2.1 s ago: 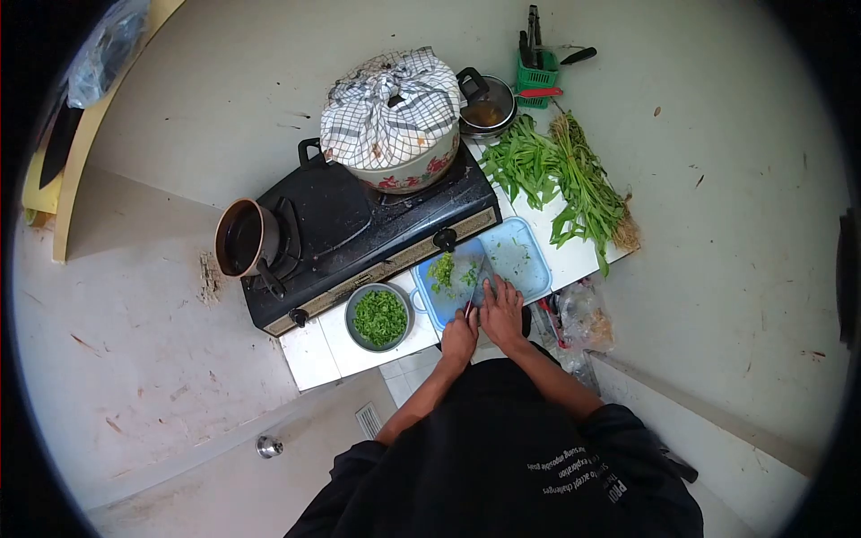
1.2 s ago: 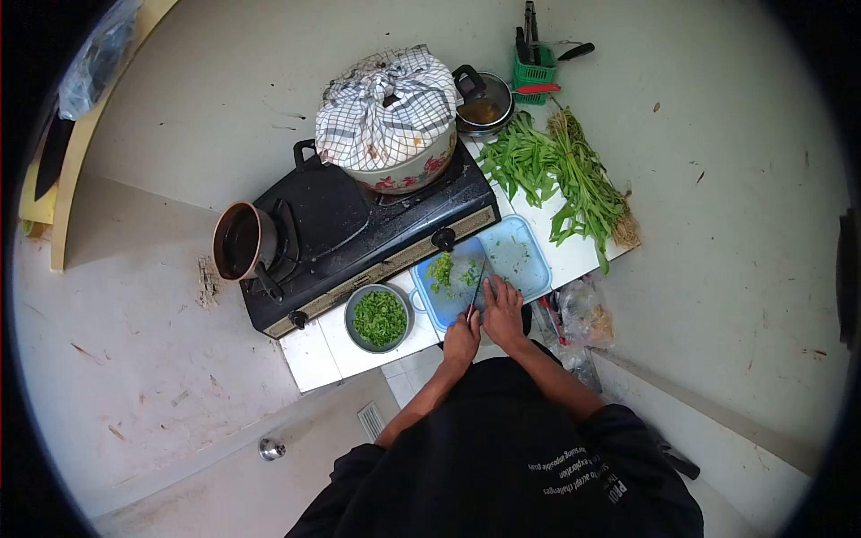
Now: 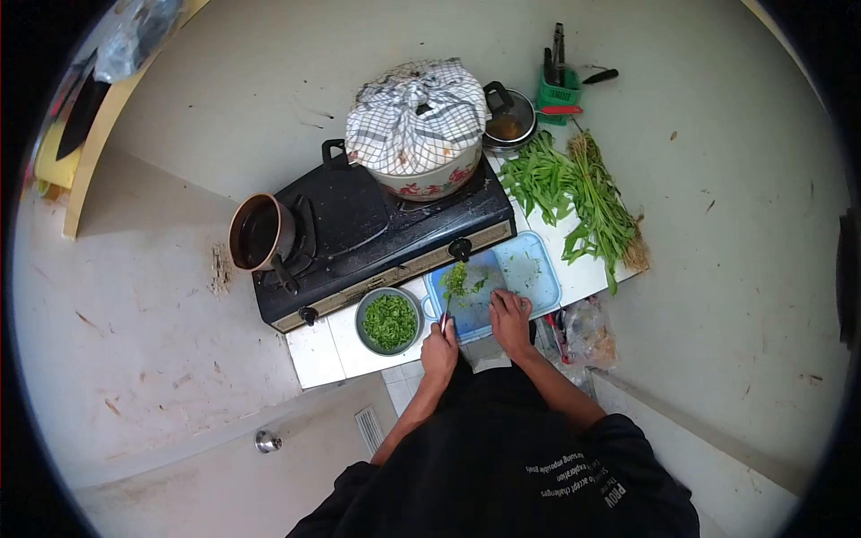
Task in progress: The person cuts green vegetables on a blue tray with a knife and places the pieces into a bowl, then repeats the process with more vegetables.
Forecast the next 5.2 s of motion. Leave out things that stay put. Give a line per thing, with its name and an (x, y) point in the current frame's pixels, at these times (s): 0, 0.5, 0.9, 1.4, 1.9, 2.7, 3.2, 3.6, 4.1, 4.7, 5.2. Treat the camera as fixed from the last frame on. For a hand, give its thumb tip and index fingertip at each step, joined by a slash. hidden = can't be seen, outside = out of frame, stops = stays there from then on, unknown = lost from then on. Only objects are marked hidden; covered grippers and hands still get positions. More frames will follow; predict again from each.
kitchen knife with red handle: (447, 304) (444, 299) (444, 298) (447, 296) (458, 295) (458, 309) (440, 305) (467, 314) (460, 302) (452, 303) (446, 314)
small pile of chopped greens: (457, 280) (454, 280) (458, 285) (461, 285) (468, 284) (464, 289) (466, 294) (472, 302) (473, 301) (472, 299) (478, 287)
left hand: (451, 323)/(441, 330) (446, 324)/(437, 330) (447, 322)/(439, 328) (447, 322)/(438, 326) (454, 319)/(443, 322) (457, 328)/(445, 328) (439, 331)/(430, 338) (468, 335)/(461, 340) (457, 331)/(448, 335) (450, 334)/(443, 338) (447, 341)/(441, 346)
right hand: (493, 311)/(494, 295) (464, 285)/(467, 266) (468, 281)/(468, 262) (473, 285)/(474, 263) (483, 274)/(487, 255) (467, 300)/(462, 289) (478, 279)/(474, 273) (473, 293)/(473, 276) (481, 288)/(477, 282) (470, 302)/(476, 276) (486, 303)/(466, 286)

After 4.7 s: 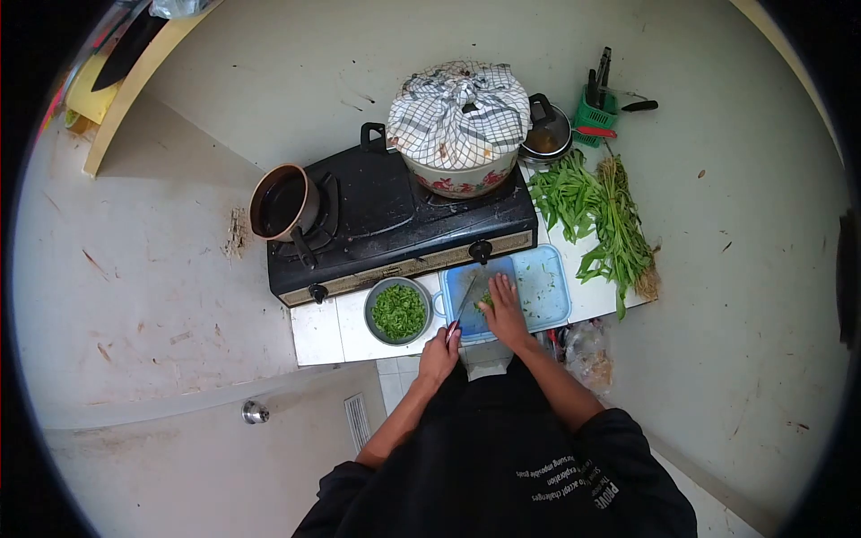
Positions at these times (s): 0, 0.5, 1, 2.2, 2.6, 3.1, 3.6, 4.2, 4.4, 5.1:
small pile of chopped greens: (484, 301) (492, 291) (500, 281) (386, 309) (394, 308) hidden hidden hidden hidden hidden
left hand: (458, 332)/(450, 335) (455, 339)/(447, 343) (455, 339)/(447, 345) (452, 346)/(451, 338) (482, 347)/(481, 334) (458, 326)/(452, 328) (458, 328)/(450, 332) (462, 328)/(452, 331) (460, 332)/(454, 327) (455, 330)/(446, 329)
right hand: (483, 304)/(492, 280) (498, 308)/(481, 288) (503, 271)/(495, 264) (390, 313)/(379, 298) (403, 304)/(400, 299) (480, 282)/(482, 270) (494, 313)/(485, 295) (478, 301)/(472, 281) (431, 305)/(420, 289) (396, 323)/(386, 312)

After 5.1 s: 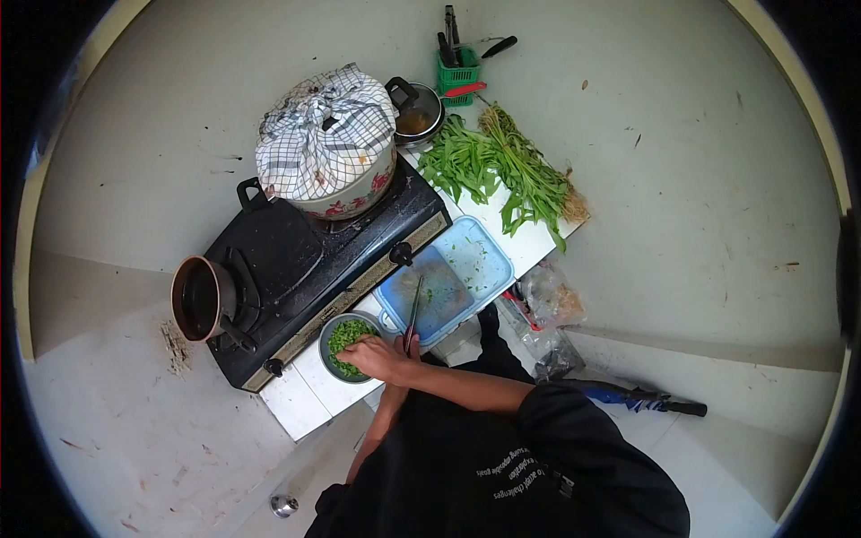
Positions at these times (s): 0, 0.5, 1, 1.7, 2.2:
left hand: (414, 338)/(405, 341) (411, 342)/(401, 341) (413, 344)/(405, 337) (416, 350)/(411, 345) (416, 357)/(406, 344)
right hand: (357, 361)/(342, 354) (366, 359)/(348, 358) (372, 364)/(371, 363) (387, 365)/(377, 353) (386, 368)/(382, 368)

